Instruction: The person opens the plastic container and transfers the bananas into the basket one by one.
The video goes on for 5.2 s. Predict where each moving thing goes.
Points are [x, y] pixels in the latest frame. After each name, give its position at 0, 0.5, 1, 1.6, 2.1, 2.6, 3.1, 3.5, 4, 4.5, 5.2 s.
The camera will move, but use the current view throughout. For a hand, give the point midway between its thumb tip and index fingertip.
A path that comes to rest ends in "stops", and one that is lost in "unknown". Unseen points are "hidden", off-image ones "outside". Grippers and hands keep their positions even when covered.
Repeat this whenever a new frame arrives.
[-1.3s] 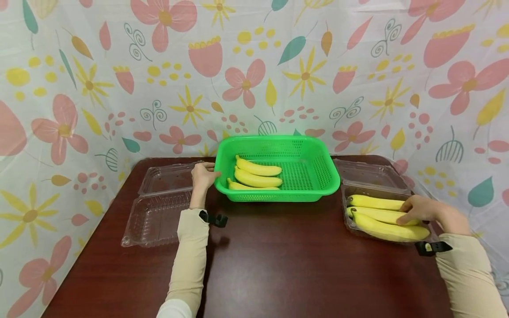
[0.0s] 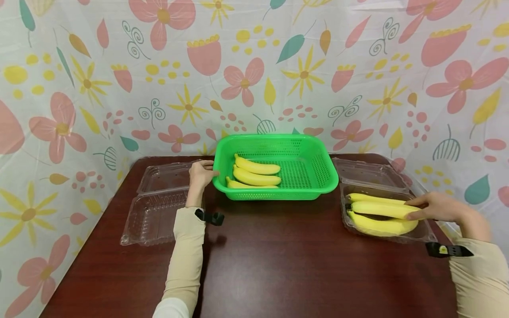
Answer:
yellow banana: [385, 209] [384, 203] [379, 193] [369, 184] [357, 176] [341, 169] [323, 163] [310, 167] [301, 173] [298, 180] [299, 179]
right hand: [412, 211] [407, 204] [400, 195] [392, 186] [380, 179] [364, 173] [345, 168] [332, 170] [324, 174] [320, 178] [328, 177]

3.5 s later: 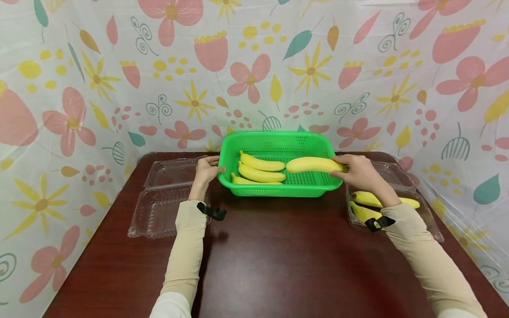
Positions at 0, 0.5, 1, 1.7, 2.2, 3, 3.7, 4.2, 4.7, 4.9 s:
yellow banana: [315, 164] [306, 171] [303, 177] stops
yellow banana: [367, 215] [367, 215] [367, 215] [367, 215] [367, 215] [367, 215] [367, 215] [367, 215] [381, 217] [380, 217]
right hand: [338, 167] [329, 172] [325, 176] [334, 175] [348, 173] [364, 181] [369, 197] [368, 208] [369, 212] [370, 213]

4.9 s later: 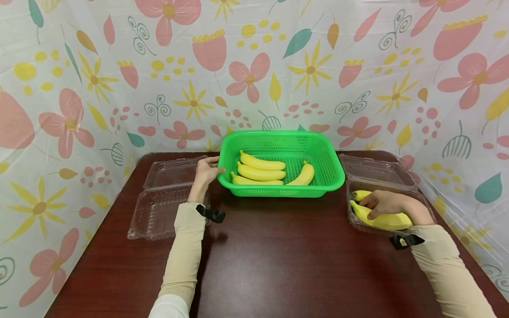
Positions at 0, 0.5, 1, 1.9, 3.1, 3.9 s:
yellow banana: [383, 220] [383, 220] [385, 220] [382, 217] [384, 214] [380, 210]
right hand: [371, 213] [377, 221] [382, 221] [376, 217] [378, 209] [377, 204]

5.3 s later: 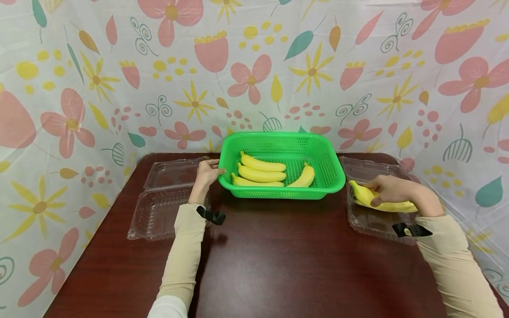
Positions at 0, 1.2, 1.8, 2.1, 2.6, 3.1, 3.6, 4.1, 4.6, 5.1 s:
yellow banana: [382, 203] [370, 194] [360, 188] [355, 186] [348, 182] [344, 179] [338, 176] [332, 173] [326, 175] [320, 176]
right hand: [373, 197] [362, 190] [356, 190] [352, 187] [344, 184] [340, 182] [331, 176] [328, 175] [323, 177] [316, 180]

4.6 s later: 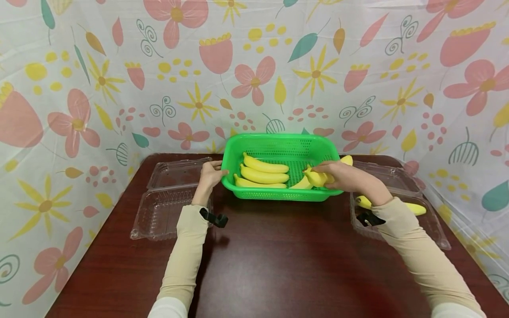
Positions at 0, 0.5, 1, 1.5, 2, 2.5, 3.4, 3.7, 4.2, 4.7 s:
yellow banana: [329, 177] [323, 178] [318, 179] stops
yellow banana: [409, 208] [409, 208] [409, 208] [409, 208] [409, 208] [409, 208] [409, 208] [409, 208] [409, 208] [387, 206]
right hand: [326, 179] [319, 182] [316, 180] [314, 180] [319, 182] [331, 177] [354, 188] [359, 193] [368, 197] [377, 200]

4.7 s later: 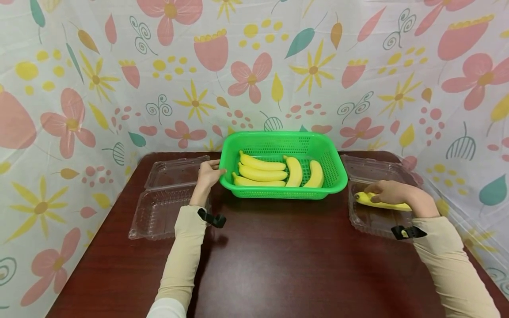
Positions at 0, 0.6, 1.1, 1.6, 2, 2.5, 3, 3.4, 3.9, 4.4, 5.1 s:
yellow banana: [386, 203] [389, 209] [388, 211] [388, 208] [390, 204] [388, 195] [387, 191] [384, 189] [381, 184] [375, 180] [372, 179]
right hand: [375, 197] [390, 207] [390, 209] [391, 209] [391, 203] [388, 195] [387, 191] [381, 188] [376, 185] [370, 182] [366, 179]

